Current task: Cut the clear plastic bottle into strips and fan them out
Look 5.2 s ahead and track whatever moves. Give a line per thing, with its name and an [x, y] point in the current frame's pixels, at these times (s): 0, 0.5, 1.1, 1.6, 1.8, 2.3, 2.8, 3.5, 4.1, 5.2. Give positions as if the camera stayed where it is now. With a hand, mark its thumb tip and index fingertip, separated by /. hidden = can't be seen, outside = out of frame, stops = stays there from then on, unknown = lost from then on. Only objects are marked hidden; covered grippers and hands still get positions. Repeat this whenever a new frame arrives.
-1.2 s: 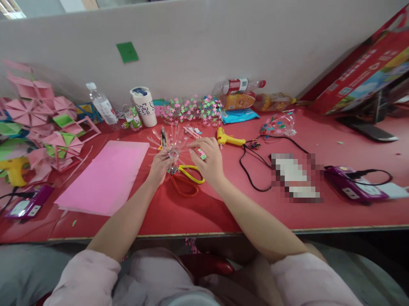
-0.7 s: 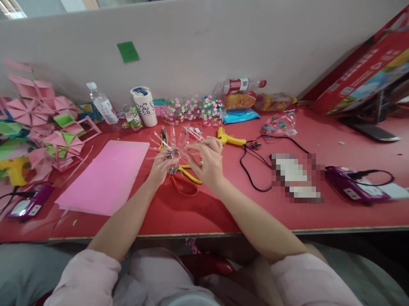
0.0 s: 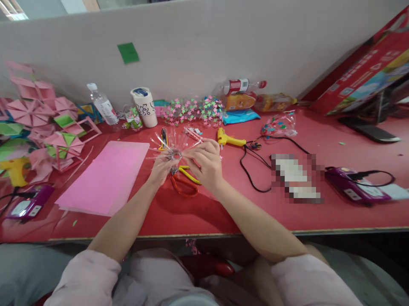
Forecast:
right hand: [186, 155]/[181, 157] [185, 157]/[179, 153] [187, 156]/[185, 155] [184, 164]/[177, 162] [196, 150]/[189, 148] [190, 151]/[186, 147] [189, 152]/[184, 147] [189, 153]/[185, 153] [184, 156]/[180, 158] [188, 163]/[180, 158]

